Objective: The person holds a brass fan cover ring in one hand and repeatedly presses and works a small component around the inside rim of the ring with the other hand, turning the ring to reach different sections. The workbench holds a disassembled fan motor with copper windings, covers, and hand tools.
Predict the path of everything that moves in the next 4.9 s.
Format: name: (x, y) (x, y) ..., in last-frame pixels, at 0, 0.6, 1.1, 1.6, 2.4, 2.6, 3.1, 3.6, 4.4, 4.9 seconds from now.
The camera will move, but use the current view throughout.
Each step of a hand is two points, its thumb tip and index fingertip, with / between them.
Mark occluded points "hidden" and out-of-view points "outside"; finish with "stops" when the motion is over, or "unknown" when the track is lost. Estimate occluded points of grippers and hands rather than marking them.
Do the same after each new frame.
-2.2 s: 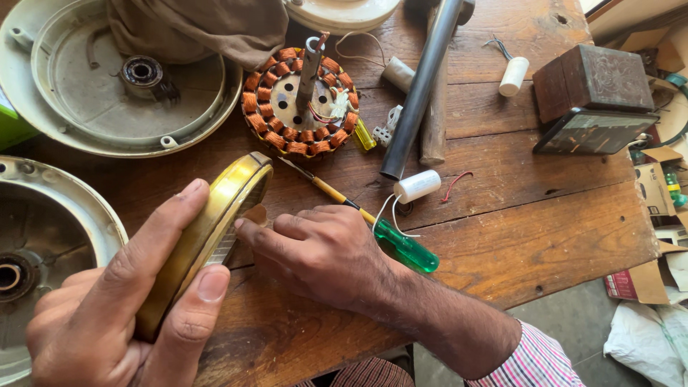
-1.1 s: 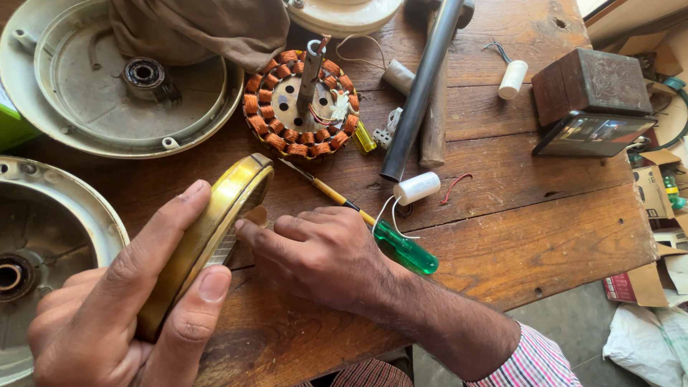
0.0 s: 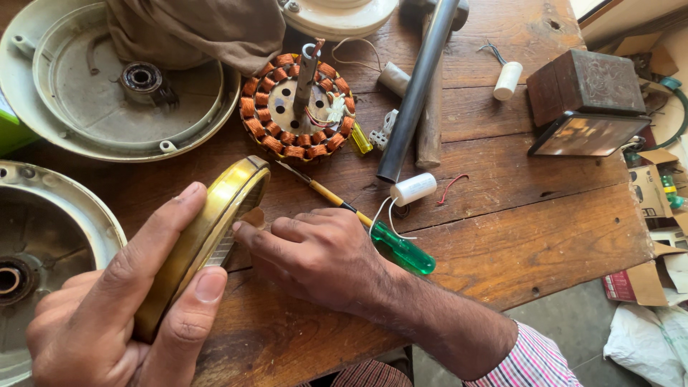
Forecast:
small piece of sandpaper: (253, 218) (252, 218) (245, 230) (254, 212) (253, 211) (237, 238) (234, 253) (237, 251) stops
right hand: (261, 259)/(237, 228) (260, 260)/(237, 228) (265, 263)/(233, 232) (263, 253)/(239, 228) (261, 252)/(235, 224) (257, 275)/(229, 249) (246, 294)/(222, 266) (243, 291)/(222, 261) (237, 287)/(225, 261) (237, 288)/(224, 261)

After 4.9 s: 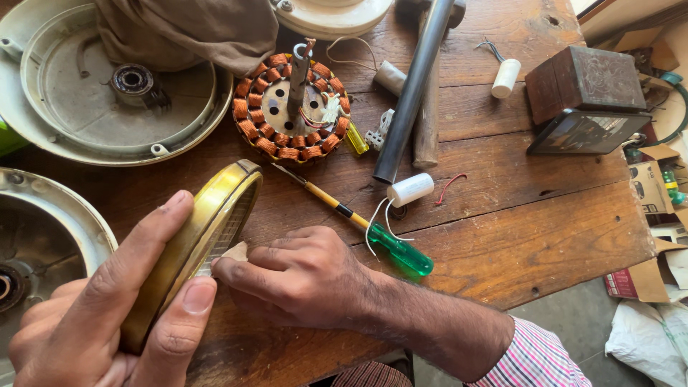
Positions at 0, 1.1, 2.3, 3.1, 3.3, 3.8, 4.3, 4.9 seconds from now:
small piece of sandpaper: (234, 254) (235, 253) (235, 252) (235, 253) (235, 253) (245, 228) (246, 236) (246, 236)
right hand: (233, 292)/(219, 265) (234, 289)/(222, 264) (234, 288)/(225, 265) (236, 289)/(223, 264) (235, 289)/(221, 265) (249, 264)/(226, 238) (256, 271)/(230, 245) (254, 277)/(230, 247)

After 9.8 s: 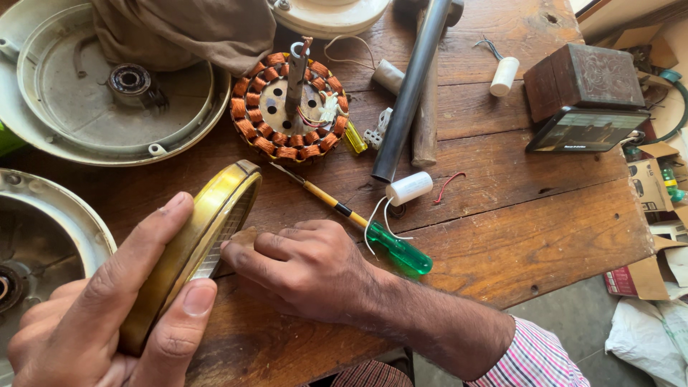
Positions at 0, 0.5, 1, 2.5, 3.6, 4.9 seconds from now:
brass-coloured metal ring: (191, 255) (191, 255) (191, 254) (191, 254) (208, 246) (214, 233)
small piece of sandpaper: (244, 235) (244, 236) (245, 236) (244, 235) (273, 196) hidden
left hand: (199, 274)/(168, 203) (199, 274)/(167, 201) (200, 276)/(167, 202) (199, 273)/(167, 200) (215, 275)/(183, 193) (235, 268)/(169, 217)
right hand: (251, 275)/(229, 245) (251, 275)/(228, 247) (253, 276)/(228, 246) (251, 274)/(228, 246) (271, 221)/(260, 203) (275, 216)/(261, 195)

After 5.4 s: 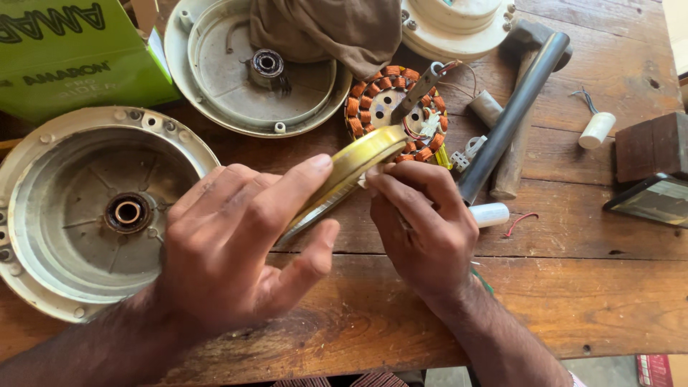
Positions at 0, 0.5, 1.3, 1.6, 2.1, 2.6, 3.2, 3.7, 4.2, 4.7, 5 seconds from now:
brass-coloured metal ring: (333, 188) (308, 205) (304, 201) (308, 203) stops
left hand: (330, 224)/(312, 162) (304, 220)/(294, 157) (305, 216)/(301, 152) (308, 220)/(306, 158) (305, 218)/(305, 162) (310, 225)/(307, 164) (311, 223)/(302, 163) stops
right hand: (377, 191)/(375, 174) (351, 218)/(338, 192) (325, 234)/(310, 197) (324, 232)/(307, 197) (326, 230)/(312, 195) (324, 232)/(312, 198) (326, 234)/(313, 198) (330, 239)/(312, 199) stops

